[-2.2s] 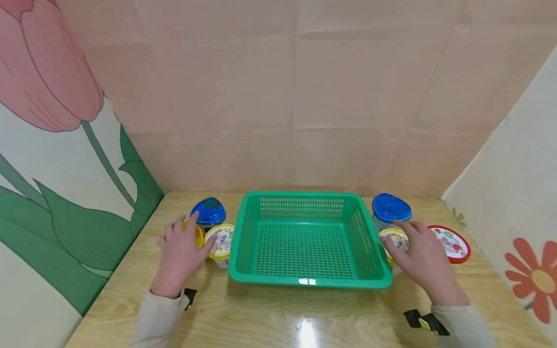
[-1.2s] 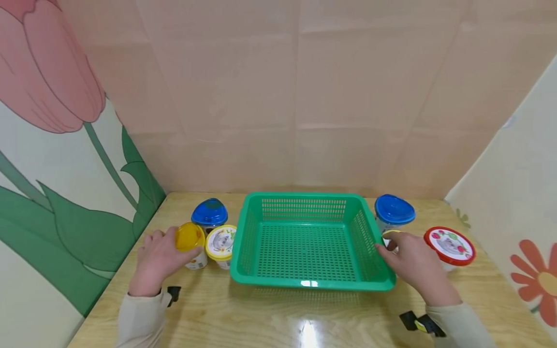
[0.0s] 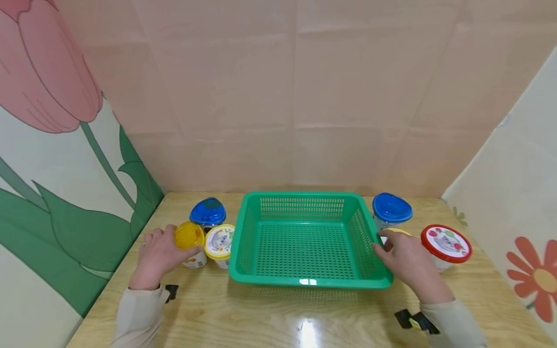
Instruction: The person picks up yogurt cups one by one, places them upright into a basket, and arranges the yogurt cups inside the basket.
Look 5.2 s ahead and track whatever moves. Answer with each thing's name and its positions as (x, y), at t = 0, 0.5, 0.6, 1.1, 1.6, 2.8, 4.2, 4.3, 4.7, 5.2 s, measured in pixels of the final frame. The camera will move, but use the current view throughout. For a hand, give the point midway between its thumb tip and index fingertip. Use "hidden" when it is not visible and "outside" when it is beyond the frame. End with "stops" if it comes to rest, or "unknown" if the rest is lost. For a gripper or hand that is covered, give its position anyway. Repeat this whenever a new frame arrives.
yogurt cup with solid yellow lid: (191, 245) (191, 246) (190, 246) (188, 250) (186, 253) (189, 245) (198, 223) (199, 221) (208, 215) (219, 211)
left hand: (198, 240) (197, 240) (198, 240) (197, 240) (196, 242) (198, 235) (204, 215) (206, 214) (215, 207) (225, 202)

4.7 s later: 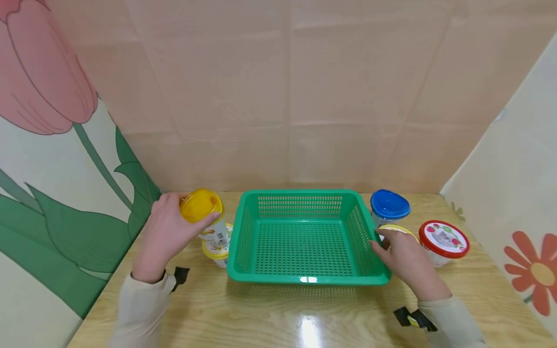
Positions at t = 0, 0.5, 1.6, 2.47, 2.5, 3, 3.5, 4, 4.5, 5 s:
yogurt cup with solid yellow lid: (205, 215) (217, 210) (232, 207) (243, 203) (245, 204) (248, 205) (252, 207) (257, 210) (260, 213) (263, 216)
left hand: (213, 206) (223, 201) (240, 197) (252, 193) (253, 193) (258, 194) (261, 198) (266, 202) (269, 205) (274, 208)

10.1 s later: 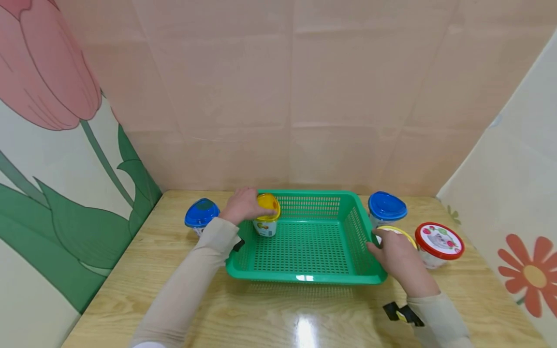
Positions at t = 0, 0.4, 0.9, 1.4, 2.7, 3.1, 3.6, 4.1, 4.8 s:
left hand: (277, 208) (272, 196) (262, 197) (248, 206) (237, 229) (239, 233) (241, 237) (242, 240) (235, 237)

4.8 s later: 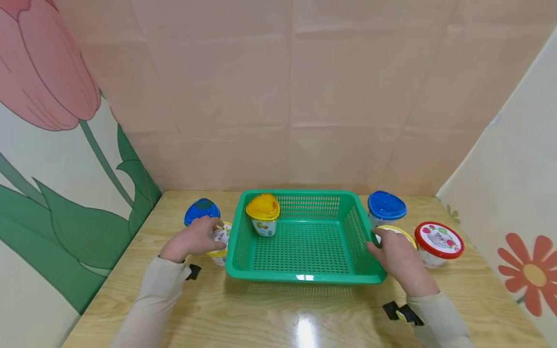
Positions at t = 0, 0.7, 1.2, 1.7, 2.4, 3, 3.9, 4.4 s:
left hand: (234, 237) (232, 242) (231, 242) (231, 240) (231, 242) (227, 246) (221, 243) (219, 241)

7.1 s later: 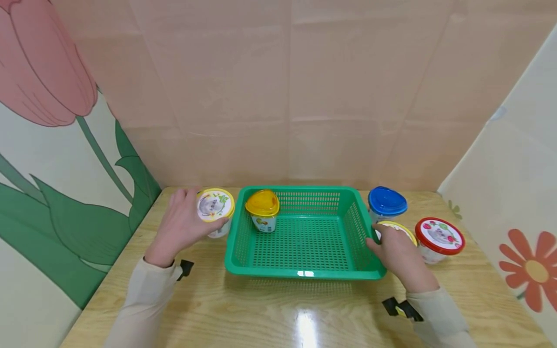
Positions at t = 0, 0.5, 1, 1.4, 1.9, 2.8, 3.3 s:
yogurt cup with yellow-rimmed picture lid: (216, 212) (224, 209) (235, 212) (240, 211) (246, 214) (255, 227) (253, 231)
left hand: (224, 204) (232, 202) (244, 203) (250, 203) (256, 205) (267, 217) (263, 224)

